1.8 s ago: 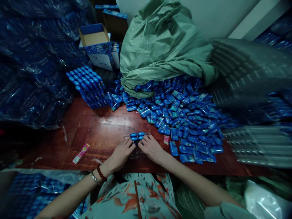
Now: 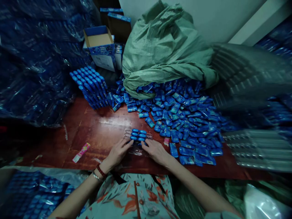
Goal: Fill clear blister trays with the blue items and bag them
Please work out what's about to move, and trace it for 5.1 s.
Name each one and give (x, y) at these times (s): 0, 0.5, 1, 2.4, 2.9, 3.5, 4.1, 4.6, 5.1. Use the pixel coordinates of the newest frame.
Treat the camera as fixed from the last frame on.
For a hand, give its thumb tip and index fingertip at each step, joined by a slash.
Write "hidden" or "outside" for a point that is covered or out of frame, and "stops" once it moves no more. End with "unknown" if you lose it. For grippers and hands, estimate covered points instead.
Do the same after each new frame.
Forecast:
small blue packet: hidden hidden hidden (125, 147) (132, 145) (132, 138) stops
small blue packet: hidden hidden hidden (143, 147) (139, 146) (140, 142) (140, 139) stops
small blue packet: hidden hidden hidden hidden hidden hidden (164, 133) (121, 154) (124, 152)
small blue packet: hidden hidden hidden hidden hidden (159, 128) (168, 138) (155, 150) (155, 153)
left hand: (128, 146)/(135, 141) (131, 148)/(138, 142) (130, 146)/(138, 141) (122, 149)/(122, 147) (128, 153)/(134, 150) (149, 142)/(152, 137) (159, 140)/(167, 132) (120, 154)/(119, 151) (121, 158)/(122, 150)
right hand: (145, 146)/(141, 143) (141, 148)/(138, 146) (140, 147)/(138, 147) (149, 151)/(143, 145) (141, 150)/(136, 147) (160, 131)/(163, 125) (167, 141)/(167, 131) (161, 147)/(157, 142) (157, 156)/(153, 149)

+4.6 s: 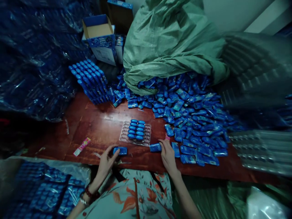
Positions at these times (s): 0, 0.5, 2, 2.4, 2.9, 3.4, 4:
small blue packet: (120, 151) (122, 149) (129, 141) (131, 138) stops
small blue packet: (155, 148) (154, 150) (137, 142) (139, 139) stops
small blue packet: hidden hidden hidden hidden (131, 102) (121, 113) (113, 118)
small blue packet: hidden hidden hidden hidden (160, 131) (158, 130) (151, 122)
left hand: (119, 150)/(118, 147) (119, 155)/(121, 147) (125, 149)/(133, 144) (129, 143)/(135, 136) (135, 108)/(135, 106) (123, 111)/(123, 105) (114, 117)/(115, 112)
right hand: (161, 145)/(157, 140) (156, 154)/(153, 147) (141, 145)/(135, 140) (141, 145)/(139, 135) (161, 136)/(163, 129) (158, 135)/(160, 127) (154, 124)/(151, 121)

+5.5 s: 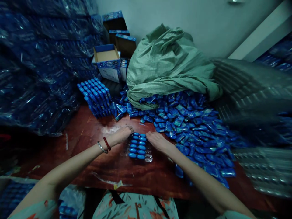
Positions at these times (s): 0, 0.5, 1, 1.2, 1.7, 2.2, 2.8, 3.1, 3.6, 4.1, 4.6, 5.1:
small blue packet: hidden (135, 113) (114, 128) (123, 139) (126, 140) (126, 138) (126, 138) (126, 138) (126, 138) (126, 138) (126, 138) hidden
small blue packet: hidden (144, 120) (163, 144) (152, 146) (149, 142) (148, 141) (148, 141) (148, 141) (148, 141) (148, 141) (148, 141) hidden
small blue packet: hidden hidden hidden hidden (143, 127) (143, 127) (145, 126) (135, 117) (120, 146) (126, 143) (126, 141) (126, 141)
small blue packet: hidden hidden hidden hidden hidden (161, 139) (160, 139) (163, 146) (150, 147) (146, 147) (149, 144) (149, 144)
small blue packet: hidden hidden hidden hidden hidden hidden hidden hidden hidden hidden (133, 119) (127, 123)
small blue packet: hidden hidden hidden hidden hidden hidden hidden hidden hidden hidden (159, 128) (153, 139)
left hand: (130, 132)/(131, 134) (135, 117)/(137, 113) (114, 129)/(114, 125) (119, 141)/(120, 138) (123, 142)/(128, 140) (122, 144)/(129, 138) (148, 129)/(144, 129) (135, 122)/(137, 119) (118, 147)/(119, 145) (126, 148)/(129, 149) (135, 121)/(138, 118) (127, 126)/(132, 120)
right hand: (151, 138)/(146, 137) (149, 120)/(147, 117) (167, 144)/(165, 142) (155, 149)/(153, 146) (153, 145)/(148, 144) (153, 145)/(146, 138) (159, 138)/(165, 136) (163, 148)/(164, 145) (155, 151)/(148, 147) (149, 150)/(144, 150) (159, 123)/(160, 118) (155, 145)/(153, 134)

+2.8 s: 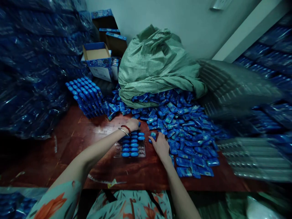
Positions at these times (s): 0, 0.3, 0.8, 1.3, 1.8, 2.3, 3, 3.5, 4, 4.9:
clear blister tray: (130, 145) (130, 145) (130, 145) (130, 145) (130, 145) (130, 145) (130, 145) (130, 145) (130, 145) (133, 139)
small blue packet: (138, 124) (128, 115) (113, 145) (119, 142) (119, 139) (119, 139) hidden hidden hidden hidden
small blue packet: (153, 136) (156, 143) (143, 145) (140, 144) (143, 142) (143, 142) hidden hidden hidden hidden
small blue packet: hidden hidden hidden hidden (126, 118) (120, 122) (109, 131) (114, 143) (119, 143) (122, 139)
small blue packet: hidden hidden hidden hidden (152, 125) (146, 136) (150, 145) (144, 160) (143, 149) (144, 140)
left hand: (141, 127)/(138, 127) (128, 121)/(130, 118) (111, 147)/(112, 144) (120, 146)/(123, 147) (128, 119)/(131, 117) (120, 125)/(125, 119) (110, 134)/(111, 131) (111, 145)/(116, 142) (117, 148)/(122, 147) (118, 138)/(123, 133)
right hand: (152, 135)/(158, 133) (156, 144)/(156, 141) (148, 147)/(142, 145) (142, 147)/(138, 148) (151, 121)/(152, 116) (148, 142)/(146, 131) (149, 147)/(150, 145) (147, 165)/(146, 158) (146, 153)/(141, 151) (150, 143)/(142, 138)

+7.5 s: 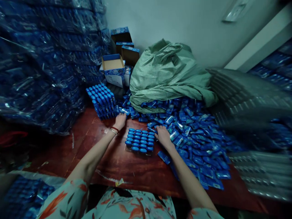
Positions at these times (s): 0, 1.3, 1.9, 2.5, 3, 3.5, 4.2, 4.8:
clear blister tray: (140, 142) (140, 142) (141, 141) (142, 141) (107, 141) (94, 127) stops
small blue packet: (123, 112) (129, 147) (130, 147) hidden hidden hidden hidden hidden
small blue packet: (156, 130) (152, 152) (152, 151) hidden hidden hidden hidden hidden
shallow blue cardboard box: (113, 64) (113, 64) (113, 64) (113, 64) (113, 64) (113, 64) (112, 63) (138, 144)
left hand: (126, 117)/(127, 116) (127, 152)/(133, 151) (128, 144)/(129, 133) (127, 135)/(123, 129) (102, 144)/(94, 141) (88, 128)/(80, 127) (123, 76)/(122, 68) (135, 157)/(136, 155)
right hand: (155, 132)/(156, 130) (153, 155)/(149, 150) (152, 149)/(154, 137) (155, 134)/(155, 129) (117, 147)/(124, 141) (118, 138)/(118, 137) unknown

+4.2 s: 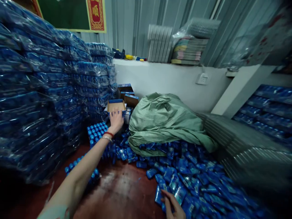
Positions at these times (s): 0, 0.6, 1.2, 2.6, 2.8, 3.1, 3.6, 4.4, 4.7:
shallow blue cardboard box: (116, 108) (133, 210) outside stops
blister tray full of blue packets: (98, 132) (98, 132) (100, 137) outside outside stops
clear plastic bag: hidden hidden hidden hidden hidden hidden hidden outside (148, 218)
left hand: (123, 119)/(123, 112) outside (92, 135)/(93, 130) (125, 194)/(126, 185) unknown

